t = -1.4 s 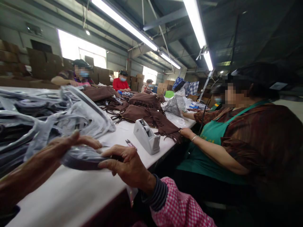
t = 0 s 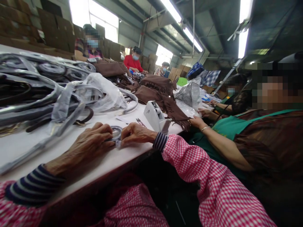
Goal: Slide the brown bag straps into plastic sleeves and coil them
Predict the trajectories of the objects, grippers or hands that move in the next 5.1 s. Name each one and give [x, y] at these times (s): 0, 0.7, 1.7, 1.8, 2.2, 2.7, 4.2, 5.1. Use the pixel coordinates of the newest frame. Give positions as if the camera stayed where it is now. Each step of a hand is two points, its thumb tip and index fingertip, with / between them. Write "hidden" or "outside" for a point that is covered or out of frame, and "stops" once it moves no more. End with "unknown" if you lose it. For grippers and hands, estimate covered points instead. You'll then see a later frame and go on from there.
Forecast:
brown strap in clear plastic sleeve: [115, 134] [116, 137] [116, 135] [113, 133] [104, 111] [102, 119] [102, 118] [109, 122]
white paper strip: [122, 120] [122, 120] [122, 120] [122, 120] [122, 120] [122, 120] [123, 113] [120, 126]
left hand: [114, 141]/[113, 144] [115, 143]/[112, 148] [114, 143]/[112, 146] [112, 139]/[109, 142] [104, 106]/[101, 115] [104, 116]/[99, 120] [102, 114]/[104, 115] [111, 118]/[109, 124]
right hand: [120, 145]/[122, 145] [124, 140]/[123, 143] [128, 122]/[127, 124] [136, 116]/[134, 118] [132, 122]/[132, 122] [128, 140]/[129, 141] [127, 121]/[130, 126] [130, 125]/[130, 118]

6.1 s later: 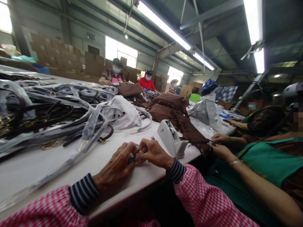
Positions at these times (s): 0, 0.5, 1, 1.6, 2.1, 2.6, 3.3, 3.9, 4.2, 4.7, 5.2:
brown strap in clear plastic sleeve: [134, 154] [129, 155] [129, 154] [133, 154] [132, 148] [130, 142] [138, 148] [139, 151] stops
white paper strip: hidden hidden hidden [135, 155] [131, 149] [128, 143] [138, 150] [139, 155] stops
left hand: [133, 161]/[135, 156] [139, 161]/[134, 153] [137, 158]/[134, 159] [137, 157]/[137, 158] [135, 153]/[132, 156] [127, 143]/[127, 146] [138, 152]/[136, 151] [138, 157]/[137, 156] [136, 159]/[137, 156] [136, 159]/[137, 155] [137, 157]/[137, 156]
right hand: [138, 161]/[138, 152] [136, 161]/[139, 158] [133, 160]/[137, 156] [137, 154]/[138, 154] [137, 151]/[137, 154] [140, 152]/[131, 139] [195, 137]/[193, 139] [184, 138]/[187, 142] [185, 140]/[187, 142] [190, 143]/[189, 145] [189, 144]/[188, 146]

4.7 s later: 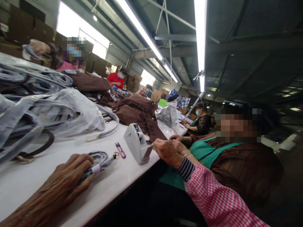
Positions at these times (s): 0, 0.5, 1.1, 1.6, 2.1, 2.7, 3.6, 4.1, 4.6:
brown strap in clear plastic sleeve: [97, 164] [97, 164] [97, 163] [99, 170] stops
white paper strip: [96, 169] [96, 169] [96, 168] [98, 175] stops
left hand: [90, 175]/[93, 169] [92, 173]/[93, 171] [94, 171]/[93, 170] [97, 177]/[94, 181] [99, 178]/[97, 181] [100, 179]/[97, 182] [101, 181]/[98, 180] stops
right hand: [155, 147]/[154, 149] [154, 148]/[153, 151] [155, 137]/[155, 138] [141, 136]/[141, 137] [155, 144]/[157, 145] [154, 138]/[153, 139] [154, 145]/[155, 146] [156, 148]/[156, 150] [156, 152]/[155, 154]

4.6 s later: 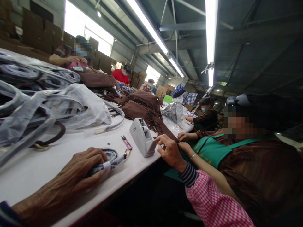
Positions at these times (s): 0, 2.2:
right hand: [161, 146]/[160, 147] [157, 128]/[159, 128]

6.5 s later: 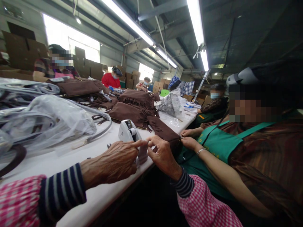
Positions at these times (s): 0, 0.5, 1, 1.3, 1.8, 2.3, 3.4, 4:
brown strap in clear plastic sleeve: [137, 162] [136, 162] [135, 161] [127, 162] [61, 184] [35, 186] [39, 183] [33, 196]
white paper strip: hidden hidden hidden [130, 164] [64, 182] [41, 182] [43, 179] [45, 178]
piece of clear tape: hidden [146, 151] [141, 160] [145, 165] [93, 169] [53, 177] [50, 176] [47, 175]
right hand: [150, 148]/[147, 149] [147, 153]/[144, 153] [145, 162]/[142, 164] [149, 164]/[149, 166] [98, 169]/[100, 173] [65, 180]/[55, 193] [58, 189]/[44, 196] [49, 189]/[51, 189]

